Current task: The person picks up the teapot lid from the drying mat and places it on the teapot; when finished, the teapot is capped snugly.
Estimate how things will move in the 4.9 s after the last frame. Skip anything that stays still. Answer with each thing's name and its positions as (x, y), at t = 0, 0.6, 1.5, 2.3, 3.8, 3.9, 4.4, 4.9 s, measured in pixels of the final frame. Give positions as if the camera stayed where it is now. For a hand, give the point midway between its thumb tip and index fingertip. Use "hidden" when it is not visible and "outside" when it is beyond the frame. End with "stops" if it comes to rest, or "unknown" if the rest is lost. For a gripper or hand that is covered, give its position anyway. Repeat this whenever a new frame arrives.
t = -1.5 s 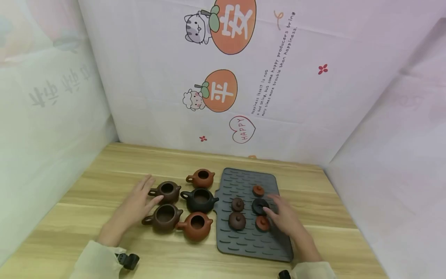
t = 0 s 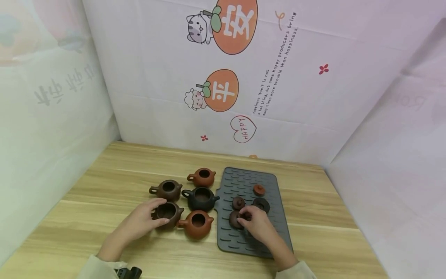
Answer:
large brown teapot lid: (237, 220) (219, 209) (167, 212) stops
orange-red teapot lid: (264, 222) (264, 222) (264, 222) (264, 222) (262, 221) (262, 220) (256, 217) (226, 214)
left hand: (172, 210) (171, 210) (170, 210) (170, 211) (201, 219) stops
right hand: (242, 218) (224, 209) (174, 210) (169, 209) (264, 218) (266, 220) (259, 218) (229, 215)

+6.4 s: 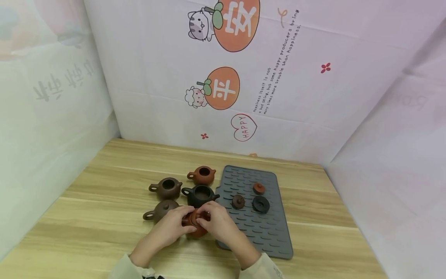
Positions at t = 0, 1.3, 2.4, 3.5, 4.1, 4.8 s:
small brown teapot lid: (238, 201) (238, 201) (238, 201) (236, 201) (208, 182) (167, 182)
left hand: (200, 218) (168, 184) stops
right hand: (200, 218) (253, 198) (255, 200) (241, 202) (213, 182) (172, 181)

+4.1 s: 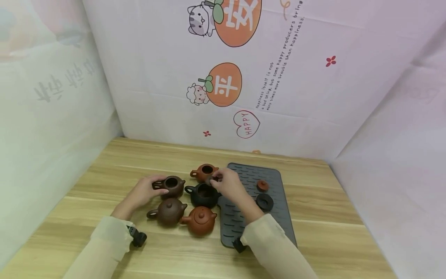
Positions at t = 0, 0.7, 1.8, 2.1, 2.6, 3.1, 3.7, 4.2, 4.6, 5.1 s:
small brown teapot lid: (210, 181) (170, 181) hidden hidden hidden hidden hidden hidden hidden hidden
black teapot lid: (265, 202) (265, 202) (262, 200) (261, 199) (262, 200) (244, 191) (206, 188) (202, 189) (203, 190) (205, 193)
left hand: (172, 184) (171, 184) (202, 188) (205, 189) (205, 190) (205, 190) (205, 191) (204, 191) (205, 191) (206, 176)
right hand: (216, 180) (175, 179) (247, 182) (265, 196) (270, 201) (250, 192) (212, 189) (207, 188) (209, 190) (227, 183)

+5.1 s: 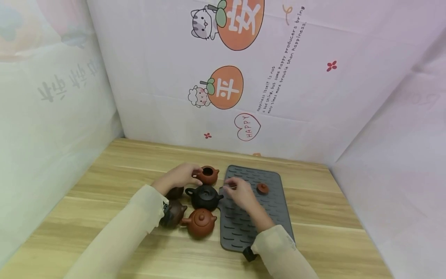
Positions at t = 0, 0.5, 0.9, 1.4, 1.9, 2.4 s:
small orange-red teapot lid: (263, 188) (263, 188) (262, 188) (258, 185) (222, 170) (207, 171)
right hand: (228, 186) (269, 184) (268, 189) (263, 184) (228, 170) (213, 170)

